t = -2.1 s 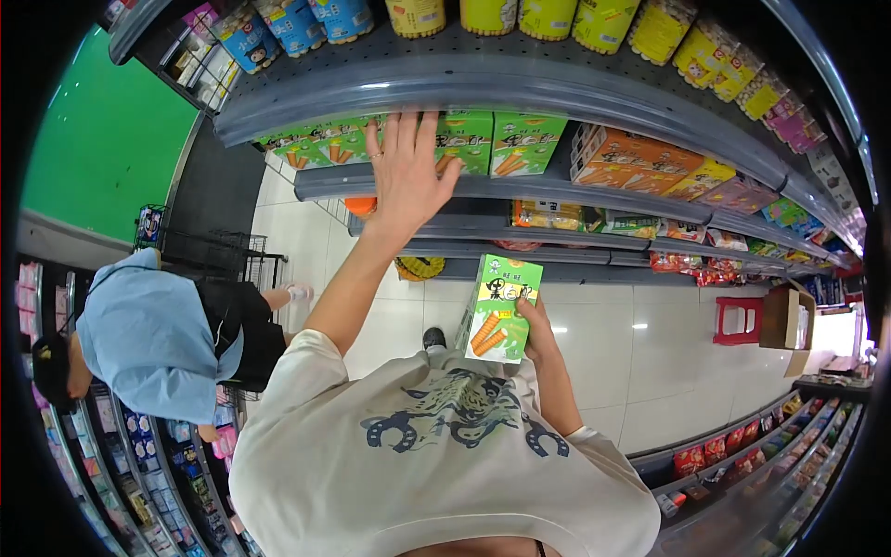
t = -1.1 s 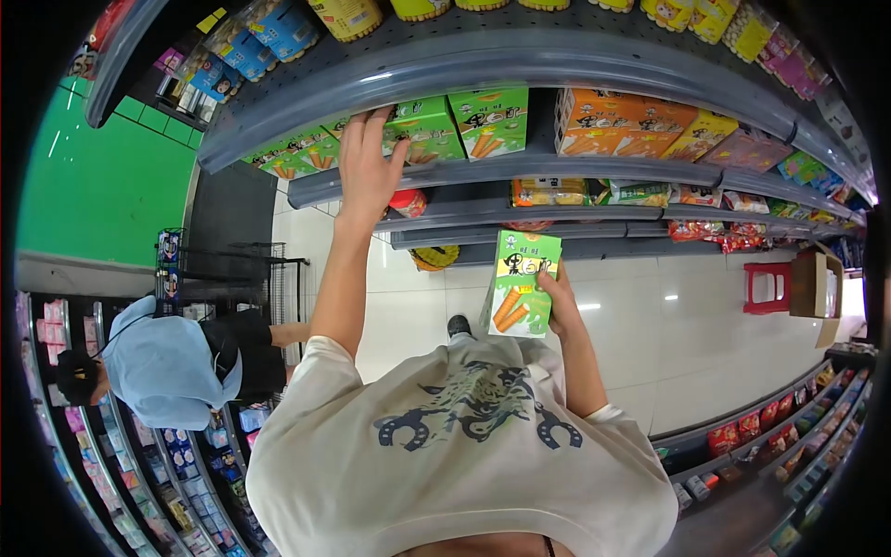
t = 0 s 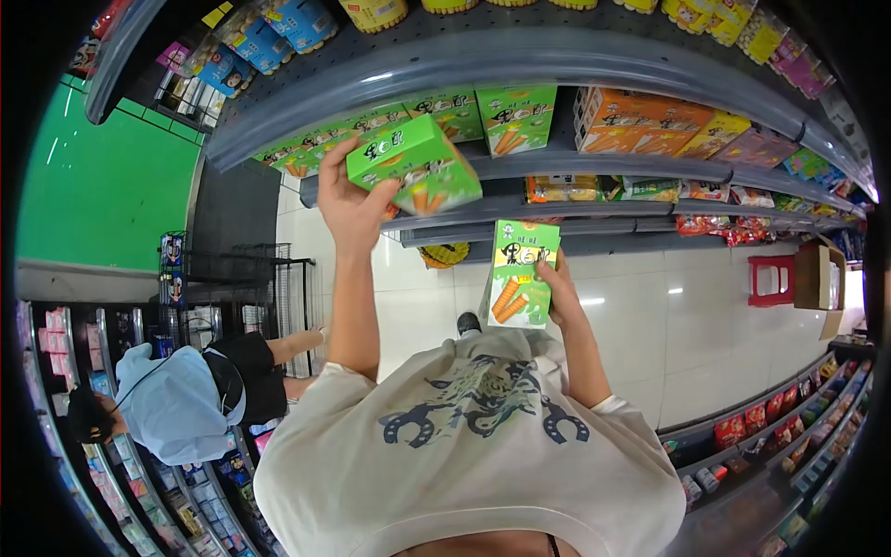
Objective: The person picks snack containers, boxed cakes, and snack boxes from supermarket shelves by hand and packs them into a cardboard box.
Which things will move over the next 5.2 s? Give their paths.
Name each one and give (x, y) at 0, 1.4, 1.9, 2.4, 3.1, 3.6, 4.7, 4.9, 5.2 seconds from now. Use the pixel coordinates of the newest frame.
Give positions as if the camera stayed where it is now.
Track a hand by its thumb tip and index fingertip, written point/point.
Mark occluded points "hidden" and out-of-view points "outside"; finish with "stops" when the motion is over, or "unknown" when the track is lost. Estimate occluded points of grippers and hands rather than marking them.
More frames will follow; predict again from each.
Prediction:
stack of green wafer roll boxes: (523, 274) (458, 338) (437, 329) (461, 318) (520, 359) (556, 424) (728, 438) (753, 426) (790, 415)
green wafer roll box: (517, 120) (517, 120) (519, 111) (540, 143) (613, 346) (588, 486) (635, 482) (648, 476) (696, 464)
left hand: (396, 178)/(365, 140) (413, 299)/(461, 284) (391, 307)/(432, 289) (411, 299)/(452, 283) (470, 339)/(505, 330) (538, 398)/(568, 399) (741, 406)/(740, 421) (765, 393)/(763, 409) (802, 386)/(799, 402)
right hand: (535, 264)/(546, 239) (528, 188)/(558, 150) (474, 109)/(560, 75) (503, 156)/(590, 120) (620, 350)/(657, 336) (600, 482)/(598, 490) (659, 472)/(649, 482) (668, 467)/(653, 477) (723, 452)/(706, 469)

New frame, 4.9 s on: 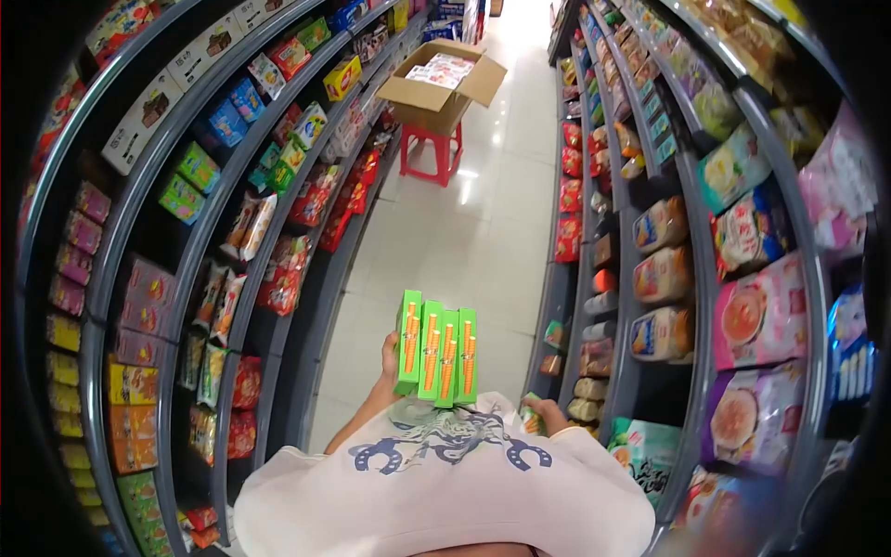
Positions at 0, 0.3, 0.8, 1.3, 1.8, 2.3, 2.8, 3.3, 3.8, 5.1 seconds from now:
stack of green wafer roll boxes: (439, 351) (456, 268) (474, 197) (471, 128) (439, 92) (422, 74) hidden hidden hidden (420, 76)
green wafer roll box: (532, 415) (530, 367) (536, 346) (540, 212) (515, 136) (484, 61) (424, 68) (421, 87) (433, 63) (421, 77)
left hand: (389, 332)/(423, 326) (418, 239)/(449, 240) (444, 176)/(467, 178) (436, 113)/(457, 114) (410, 86)/(429, 86) (394, 74)/(407, 72) unknown
right hand: (520, 402)/(535, 411) (522, 337)/(546, 353) (537, 327)/(531, 340) (531, 185)/(549, 200) (509, 112)/(518, 123) (478, 44)/(489, 45) (418, 52)/(433, 58) (422, 72)/(432, 74) (441, 51)/(444, 56) (426, 66)/(431, 68)

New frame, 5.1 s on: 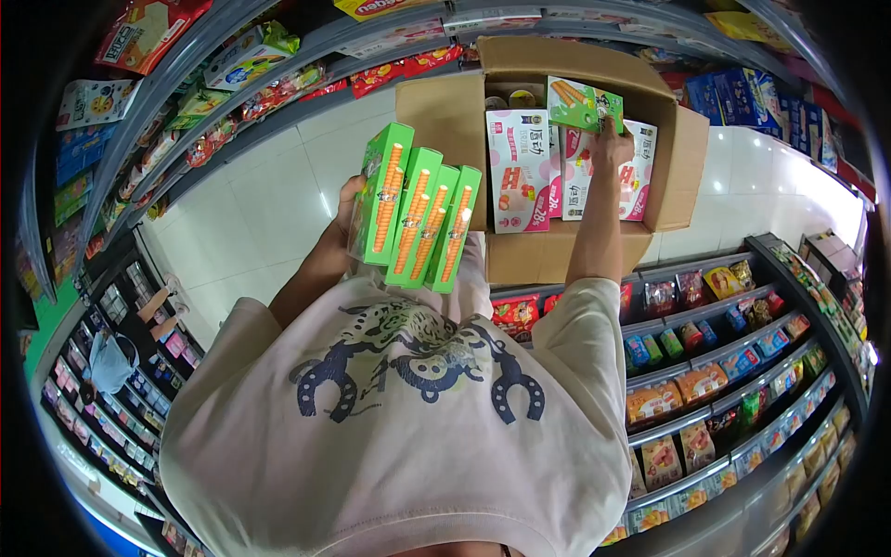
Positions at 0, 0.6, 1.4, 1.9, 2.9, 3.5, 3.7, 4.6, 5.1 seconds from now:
stack of green wafer roll boxes: (419, 213) (419, 211) (419, 210) (403, 182) (417, 173) (449, 196) (452, 196) (465, 200) (499, 187)
green wafer roll box: (585, 106) (581, 101) (609, 109) (600, 101) (616, 98) (590, 124) (583, 120) (572, 117) (574, 113)
left hand: (360, 176)/(403, 176) (365, 177)/(402, 177) (353, 163)/(417, 158) (345, 141)/(413, 132) (367, 135)/(419, 124) (397, 156)/(450, 147) (405, 158)/(459, 150) (413, 161)/(468, 152) (453, 157)/(486, 156)
right hand: (606, 115)/(613, 122) (599, 107)/(625, 116) (609, 111)/(616, 108) (605, 105)/(636, 106) (616, 103)/(651, 94) (579, 167)/(619, 150) (568, 164)/(605, 145) (568, 156)/(600, 135) (531, 210)/(539, 191)

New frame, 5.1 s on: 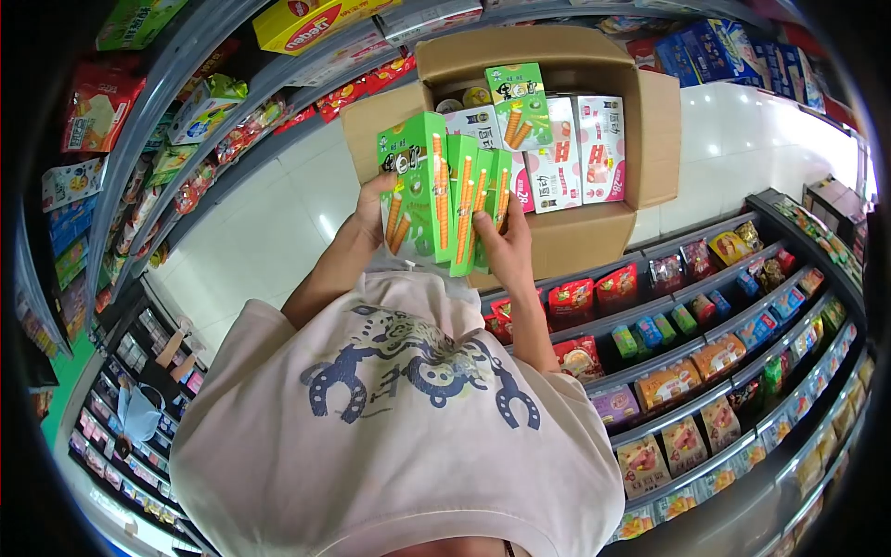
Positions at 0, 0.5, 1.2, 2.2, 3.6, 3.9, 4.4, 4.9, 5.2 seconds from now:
stack of green wafer roll boxes: (443, 195) (424, 190) (392, 198) (412, 195) (399, 197) (400, 191) (410, 192) (441, 190) (520, 176)
green wafer roll box: (518, 106) (518, 106) hidden hidden (569, 103) stops
green wafer roll box: (493, 209) (516, 196) (522, 107) stops
left hand: (390, 175)/(429, 165) (376, 168)/(424, 160) (342, 180)/(390, 162) (365, 178)/(409, 164) (369, 188)/(392, 168) (369, 182)/(394, 164) (381, 180)/(406, 162) (420, 179)/(440, 160) (521, 173)/(515, 136)
right hand: (478, 213)/(487, 190) (534, 194)/(540, 170) (532, 103)/(544, 85) (499, 161)/(500, 143) (594, 93)/(597, 82) (577, 95)/(595, 88) (591, 132)/(603, 128) (565, 165)/(585, 147) (524, 200)/(549, 165)

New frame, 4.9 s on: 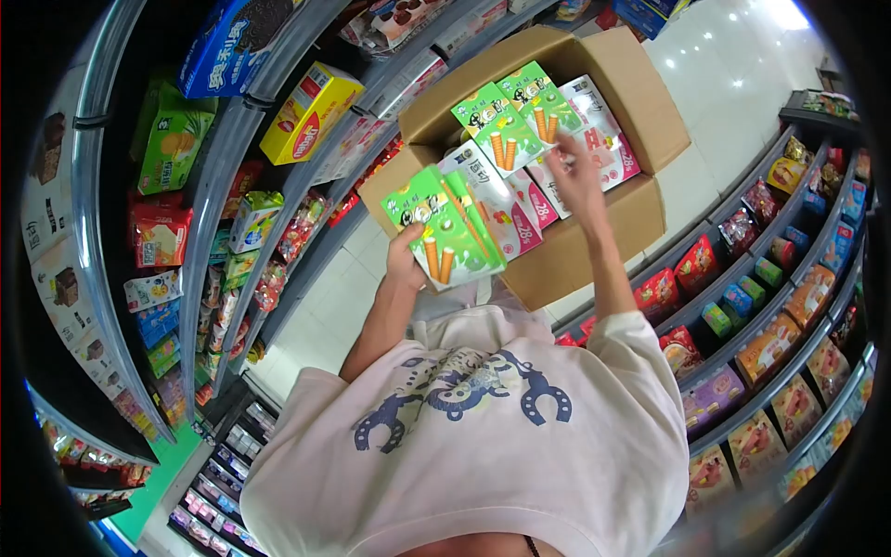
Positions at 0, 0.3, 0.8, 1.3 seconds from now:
stack of green wafer roll boxes: (443, 228) (493, 189) (555, 94) (540, 98)
left hand: (419, 225)/(436, 203) (484, 187)/(477, 158) (468, 235)/(472, 219) (438, 235)/(446, 221)
right hand: (540, 162)/(557, 137) (503, 209)/(519, 169) (561, 103)/(566, 96) (543, 102)/(550, 93)

